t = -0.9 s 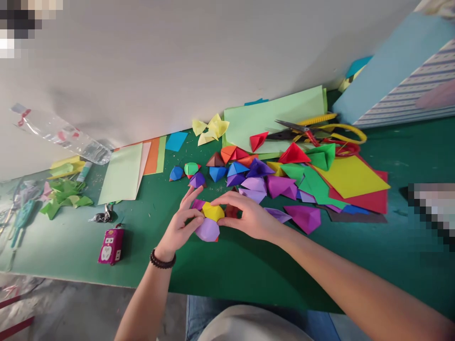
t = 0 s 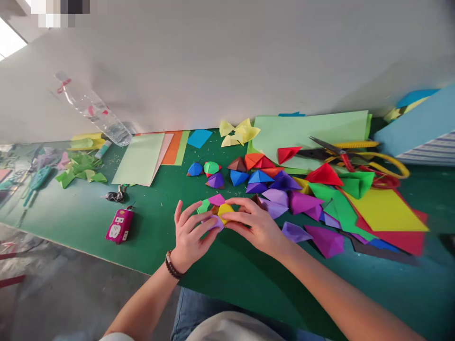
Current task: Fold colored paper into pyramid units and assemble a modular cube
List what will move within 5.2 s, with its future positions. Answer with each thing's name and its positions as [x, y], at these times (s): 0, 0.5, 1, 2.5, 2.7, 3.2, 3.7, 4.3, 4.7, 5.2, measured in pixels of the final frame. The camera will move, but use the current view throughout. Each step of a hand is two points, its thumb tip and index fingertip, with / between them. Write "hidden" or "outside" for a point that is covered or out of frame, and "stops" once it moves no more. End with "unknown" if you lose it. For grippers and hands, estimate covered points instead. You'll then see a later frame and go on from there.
multicolored modular origami cube: [215, 212] [214, 209] [213, 208] [223, 199] [221, 200] [220, 215] [222, 221] [225, 223] [225, 218] [225, 215]
green paper pyramid unit with red tabs: [211, 168] [211, 168] [211, 168] [211, 168] [211, 168] [211, 168] [208, 167] [258, 190] [252, 210] [262, 202]
left hand: [216, 225]/[218, 222] [215, 224]/[221, 223] [216, 222]/[198, 194] [211, 201]/[207, 188] [230, 224]/[206, 184] [221, 234]/[209, 187] [222, 246]/[214, 191] [225, 244]/[220, 196] [221, 233]/[220, 194] [227, 247]/[211, 196]
right hand: [228, 222]/[220, 220] [226, 221]/[219, 221] [227, 222]/[220, 200] [242, 202]/[240, 185] [242, 199]/[241, 184] [244, 200]/[241, 195] [205, 174]/[205, 162] [251, 202]/[249, 180] [252, 220]/[242, 196] [257, 214]/[253, 189]

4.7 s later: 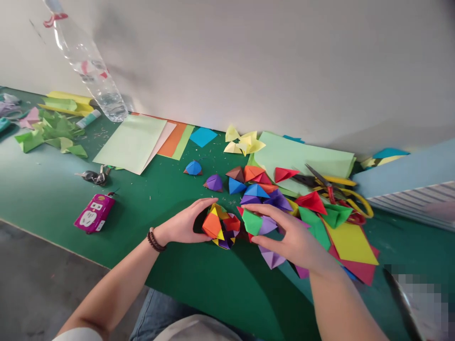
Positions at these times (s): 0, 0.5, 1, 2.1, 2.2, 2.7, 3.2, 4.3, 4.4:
multicolored modular origami cube: [221, 225] [220, 222] [221, 224] [228, 221] [228, 221] [230, 221] stops
green paper pyramid unit with red tabs: [251, 223] [263, 217] [254, 231] [249, 233] [252, 233] [252, 236] [249, 232] [243, 230] [243, 230]
left hand: [213, 240]/[221, 200] [216, 255]/[209, 199] [216, 244]/[218, 206] [230, 239]/[238, 210] [231, 239]/[238, 209] [232, 238]/[237, 214] [230, 233]/[236, 216] [237, 240]/[236, 222] [236, 240]/[236, 223]
right hand: [250, 233]/[244, 207] [257, 228]/[257, 202] [255, 242]/[248, 220] [258, 242]/[243, 228] [261, 242]/[245, 228] [264, 246]/[245, 230] [259, 240]/[242, 226] [256, 240]/[235, 230] [256, 240]/[235, 230]

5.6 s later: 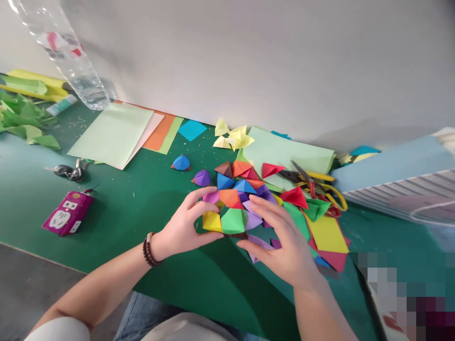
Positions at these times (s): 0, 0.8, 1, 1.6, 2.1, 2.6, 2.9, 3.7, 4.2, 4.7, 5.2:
multicolored modular origami cube: [223, 211] [228, 211] [226, 211] [221, 210] [215, 220] [216, 221] [216, 222] [216, 224] [217, 224] [217, 224] [218, 216]
green paper pyramid unit with red tabs: [233, 221] [236, 221] [236, 221] [232, 217] [226, 223] [228, 225] [227, 225] [226, 227] [225, 226] [226, 224] [229, 214]
left hand: [223, 236]/[219, 214] [225, 240]/[219, 217] [227, 239]/[220, 217] [228, 237]/[221, 204] [212, 209]/[219, 197] [207, 207]/[217, 204] [207, 207]/[217, 205] [206, 207]/[218, 207] [212, 211]/[222, 211] [214, 212]/[222, 208] [214, 207]/[220, 197]
right hand: [242, 237]/[249, 207] [236, 239]/[248, 209] [237, 232]/[246, 210] [235, 223]/[234, 204] [230, 229]/[222, 211] [226, 228]/[225, 213] [227, 229]/[225, 214] [226, 230]/[223, 215] [223, 231]/[223, 215] [221, 233]/[223, 212] [225, 225]/[229, 200]

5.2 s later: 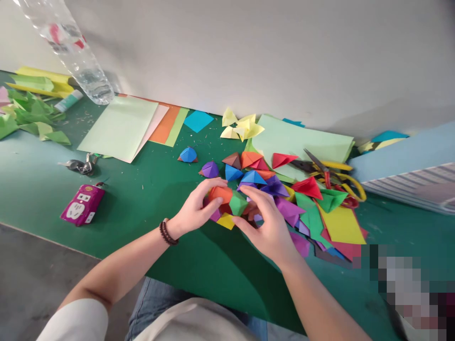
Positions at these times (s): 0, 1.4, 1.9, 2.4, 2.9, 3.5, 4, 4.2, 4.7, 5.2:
green paper pyramid unit with red tabs: [238, 204] [236, 193] [234, 193] [234, 196] [234, 196] [235, 195] [235, 200] [234, 206] [235, 210] [231, 209]
left hand: [223, 198]/[228, 187] [226, 195]/[228, 181] [232, 200]/[228, 183] [232, 201]/[232, 188] [229, 200]/[232, 188] [226, 197]/[229, 176] [221, 198]/[228, 187] [222, 202]/[228, 191] [219, 222]/[228, 184] [222, 226]/[234, 186]
right hand: [234, 215]/[238, 191] [229, 216]/[239, 178] [227, 216]/[237, 180] [226, 217]/[238, 180] [226, 217]/[239, 181] [224, 220]/[242, 180] [235, 213]/[241, 184] [232, 217]/[235, 190] [241, 214]/[238, 193] [239, 214]/[237, 206]

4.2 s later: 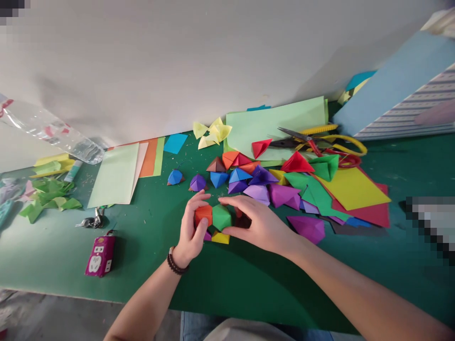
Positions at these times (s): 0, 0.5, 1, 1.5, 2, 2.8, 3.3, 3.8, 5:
multicolored modular origami cube: [213, 223] [212, 218] [212, 218] [215, 223] [214, 222] [218, 227] [219, 222] [219, 221] [219, 214]
green paper pyramid unit with red tabs: [222, 217] [224, 220] [222, 220] [228, 224] [229, 222] [234, 221] [234, 220] [232, 219] [227, 203]
left hand: [206, 218]/[210, 206] [214, 238]/[211, 198] [218, 240]/[214, 199] [208, 215]/[212, 202] [206, 222]/[197, 209] [215, 242]/[208, 218] [219, 244]/[217, 212] [220, 243]/[215, 208] [222, 237]/[208, 197]
right hand: [225, 228]/[217, 202] [232, 223]/[221, 204] [231, 223]/[227, 215] [230, 227]/[227, 215] [235, 226]/[226, 207] [236, 232]/[224, 211] [237, 232]/[223, 210] [236, 228]/[222, 210] [236, 213]/[226, 198]

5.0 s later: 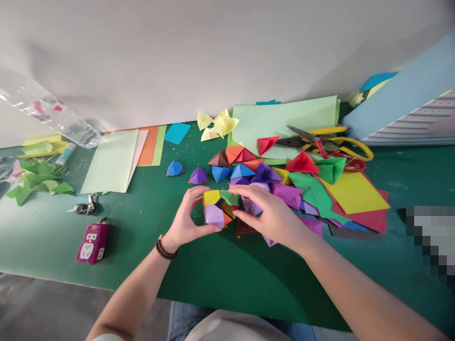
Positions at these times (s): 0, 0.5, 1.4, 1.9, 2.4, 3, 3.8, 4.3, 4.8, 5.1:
multicolored modular origami cube: [220, 208] [218, 214] [218, 214] [218, 214] [217, 207] [221, 209] [221, 213] [220, 217] stops
blue paper pyramid unit with brown tabs: [174, 169] [174, 169] [207, 192] [235, 220] [247, 219] [241, 216] stops
left hand: [220, 232]/[209, 191] [180, 190]/[178, 180] [206, 200]/[207, 180] [240, 247]/[235, 206] [223, 233]/[220, 187] [227, 233]/[223, 189] [223, 227]/[223, 190] [221, 225]/[223, 192] [223, 221]/[229, 201] [227, 233]/[228, 207]
right hand: [237, 209]/[228, 193] [250, 196]/[243, 183] [242, 212]/[239, 189] [242, 233]/[234, 201] [242, 231]/[246, 210] [236, 229]/[238, 208] [245, 227]/[238, 214] [248, 226]/[238, 217] [244, 227]/[239, 213] [243, 227]/[238, 213]

